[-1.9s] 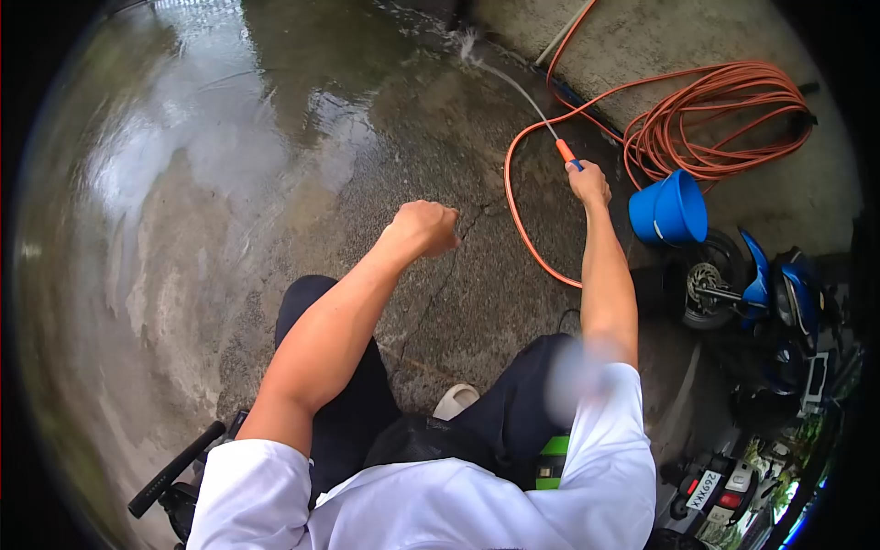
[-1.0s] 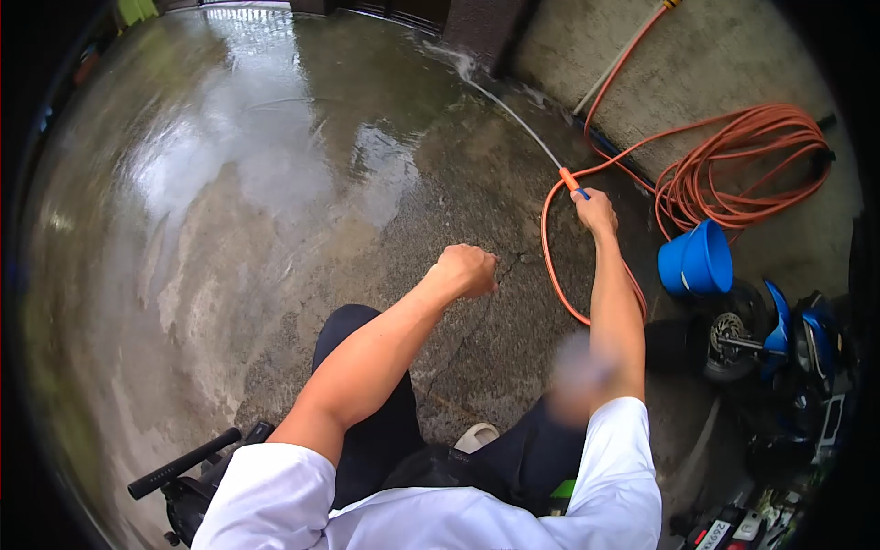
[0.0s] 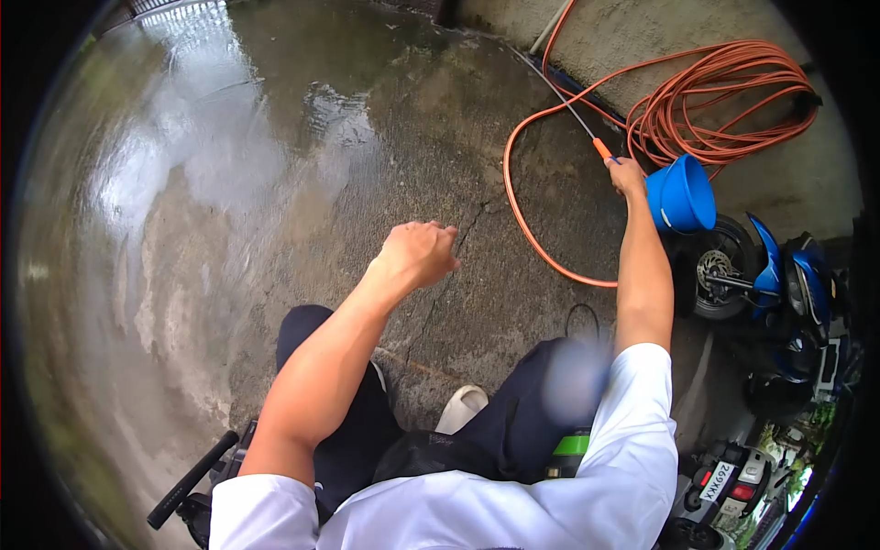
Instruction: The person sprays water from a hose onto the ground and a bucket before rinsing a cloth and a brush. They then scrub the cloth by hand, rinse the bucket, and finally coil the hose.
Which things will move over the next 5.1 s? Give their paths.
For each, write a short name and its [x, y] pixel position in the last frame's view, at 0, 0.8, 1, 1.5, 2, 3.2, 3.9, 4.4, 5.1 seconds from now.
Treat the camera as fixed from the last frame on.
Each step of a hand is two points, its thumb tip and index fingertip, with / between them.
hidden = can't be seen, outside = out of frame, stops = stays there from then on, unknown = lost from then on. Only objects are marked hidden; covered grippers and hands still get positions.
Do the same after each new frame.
orange hose with spray nozzle: [604, 151] [674, 110] [641, 77] [596, 41] [576, 28] [545, 25] [541, 22] stops
left hand: [453, 262]/[445, 234] [510, 312]/[494, 304] [554, 284]/[536, 275] [637, 188]/[621, 186] [628, 181]/[613, 177] [620, 172]/[606, 172] stops
right hand: [607, 155]/[611, 168] [680, 110]/[683, 111] [648, 78]/[648, 82] [602, 41]/[603, 44] [580, 29]/[581, 30] [560, 26]/[558, 28] [552, 23]/[551, 27] [553, 22]/[551, 26] [557, 22]/[559, 25]

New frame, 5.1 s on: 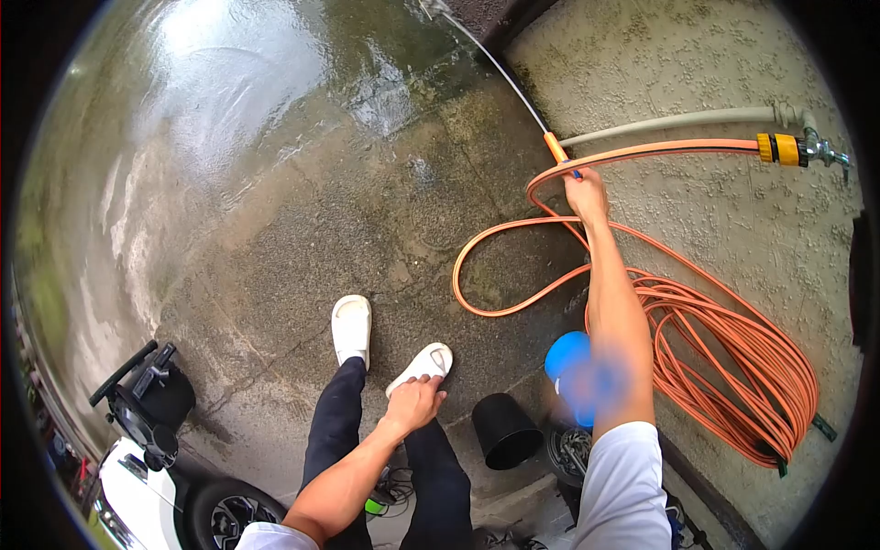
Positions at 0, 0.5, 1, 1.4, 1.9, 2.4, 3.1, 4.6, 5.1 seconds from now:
orange hose with spray nozzle: [557, 148] [554, 143] [597, 218] [574, 334] [522, 318] [477, 286] [388, 109] [329, 5] [301, 13]
left hand: [441, 392]/[437, 379] [440, 389]/[437, 377] [440, 389]/[437, 376] [441, 401]/[439, 389] [441, 413]/[439, 401] [425, 415]/[422, 401] [297, 336]/[296, 323] [286, 297]/[289, 288] [302, 306]/[305, 297]
right hand: [564, 167]/[572, 168] [562, 161]/[567, 163] [593, 231]/[598, 235] [568, 341]/[573, 345] [512, 330]/[520, 330] [473, 299]/[484, 298] [378, 112]/[389, 128] [327, 7]/[326, 19] [300, 13]/[300, 21]

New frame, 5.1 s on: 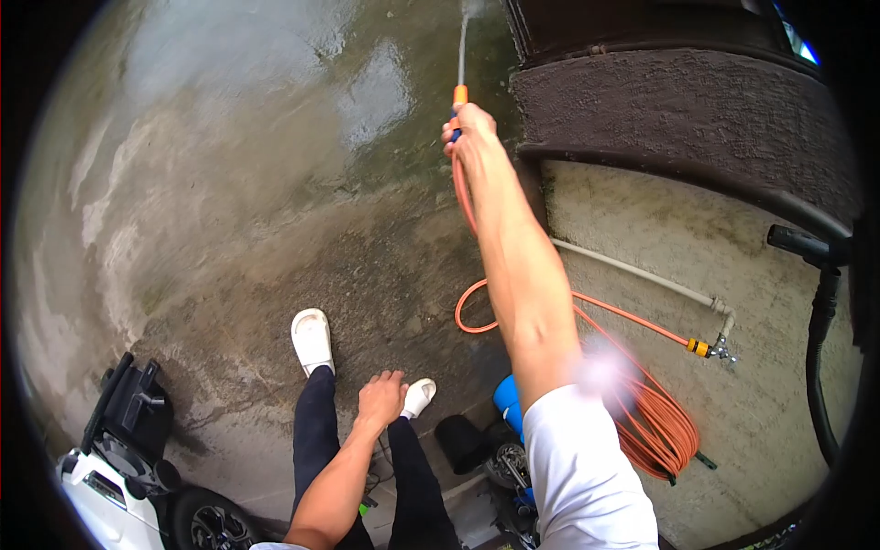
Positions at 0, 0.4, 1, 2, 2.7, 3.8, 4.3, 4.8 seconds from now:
orange hose with spray nozzle: [459, 100] [446, 63] [461, 57] [466, 164] [468, 149] [497, 120] [548, 61] [576, 31]
left hand: [405, 384]/[400, 373] [407, 381]/[402, 370] [405, 378]/[400, 368] [404, 387]/[401, 377] [401, 391]/[397, 381] [196, 473]/[191, 461] [91, 391]/[102, 385] unknown
right hand: [458, 99]/[455, 110] [447, 61]/[439, 72] [464, 55]/[454, 66] [467, 162]/[460, 169] [467, 149]/[456, 157] [496, 115]/[481, 127] [543, 56]/[535, 56] [574, 28]/[566, 27]

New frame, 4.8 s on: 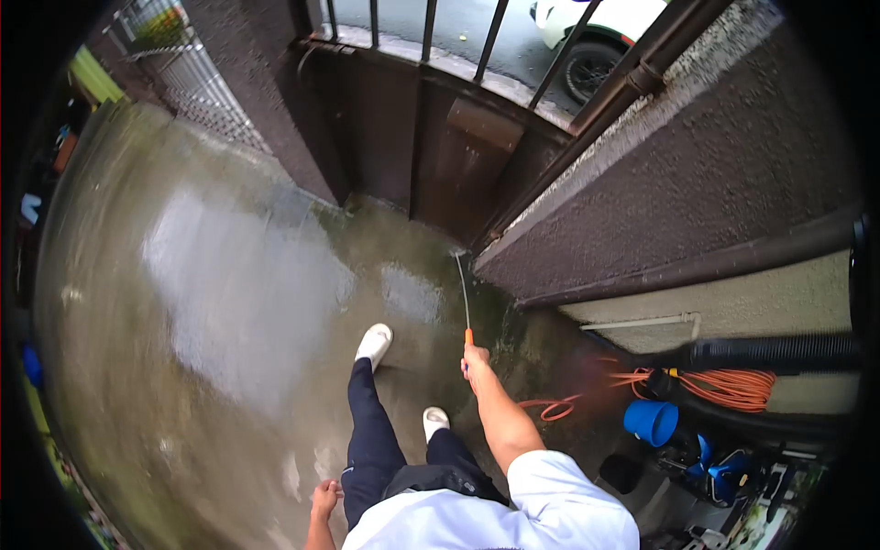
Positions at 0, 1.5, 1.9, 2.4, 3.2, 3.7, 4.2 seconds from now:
orange hose with spray nozzle: [469, 340] [456, 302] [451, 321] [520, 451] [569, 507] [596, 491] [628, 478]
left hand: [333, 479]/[337, 479] [285, 314]/[289, 325] [277, 426]/[282, 430] [329, 538]/[332, 537] outside outside outside
right hand: [467, 337]/[464, 348] [454, 306]/[452, 315] [449, 326]/[456, 332] [519, 459]/[522, 458] [567, 510]/[557, 513] [599, 493]/[595, 496] [630, 487]/[627, 480]

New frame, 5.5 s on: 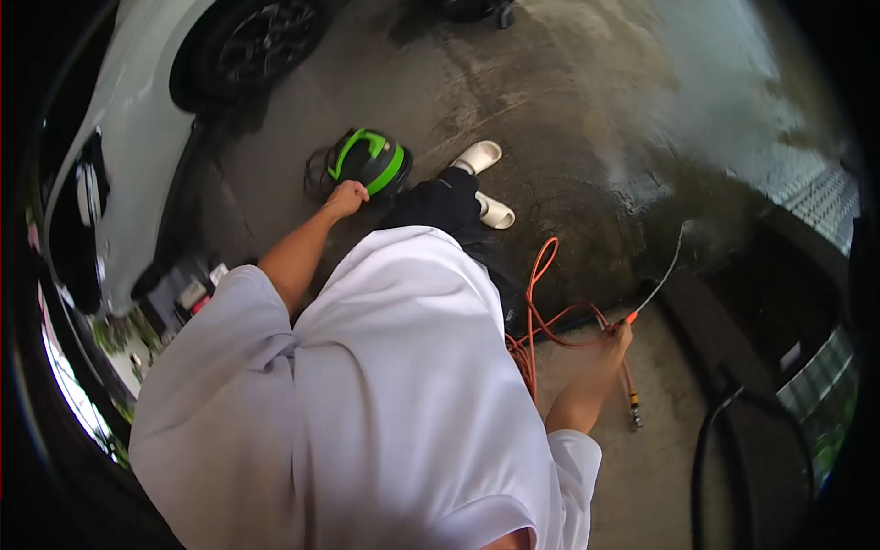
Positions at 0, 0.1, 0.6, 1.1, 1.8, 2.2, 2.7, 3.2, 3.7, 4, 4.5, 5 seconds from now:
orange hose with spray nozzle: [628, 320] [624, 321] [663, 280] [637, 294] [642, 320] [652, 268] [649, 230] [665, 231] [651, 202] [632, 206] [630, 232] [621, 215]
black bucket: [438, 285] [438, 285] [438, 285] [438, 285] [438, 285] [438, 285] [438, 285] [438, 285] [438, 285] [438, 285] [392, 247] [534, 70]
left hand: [359, 186]/[361, 192] [357, 207]/[357, 214] [385, 116]/[384, 121] [657, 302]/[642, 288] [644, 306]/[628, 302] [425, 146]/[421, 148] [373, 257]/[374, 265] [413, 278]/[419, 283] [459, 331]/[462, 333] [444, 260]/[440, 273] [407, 261]/[401, 266] [543, 96]/[545, 91]
right hand: [630, 314]/[619, 319] [627, 316]/[617, 321] [663, 275]/[650, 278] [640, 295]/[623, 291] [643, 320]/[631, 314] [652, 264]/[639, 265] [647, 224]/[642, 236] [664, 205]/[662, 212] [644, 192]/[642, 194] [631, 203]/[629, 212] [629, 231]/[624, 238] [615, 214]/[610, 218]

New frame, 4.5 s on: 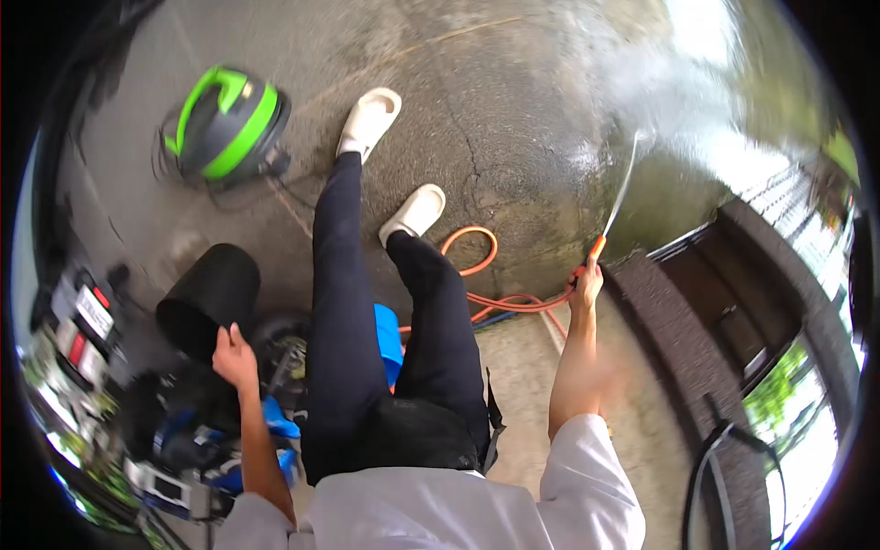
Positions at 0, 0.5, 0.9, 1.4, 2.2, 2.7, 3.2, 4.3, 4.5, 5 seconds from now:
orange hose with spray nozzle: [595, 252] [578, 218] [554, 206] [586, 191] [556, 184] [559, 174] [576, 162] [567, 173] [576, 181] [572, 175]
black bucket: [209, 300] outside [540, 14] stops
yellow cloth: [272, 340] [272, 340] [272, 340] [534, 36] [588, 134] stops
green scrub brush: hidden [524, 28] [524, 28] [524, 28] [524, 28] [524, 28] [525, 25] [600, 122] [598, 129] [597, 119]
left hand: [234, 320]/[229, 327] [496, 11]/[501, 3] [556, 48]/[551, 43] [544, 35]/[548, 32] [595, 147]/[595, 148] [586, 138]/[596, 127] [558, 32]/[550, 26] [614, 144]/[615, 128] [607, 146]/[609, 133] [596, 134]/[613, 128]
right hand: [594, 250]/[584, 260] [570, 217]/[560, 221] [547, 209]/[537, 210] [579, 192]/[570, 194] [551, 187]/[538, 189] [555, 177]/[544, 178] [572, 160]/[560, 165] [564, 176]/[552, 175] stops

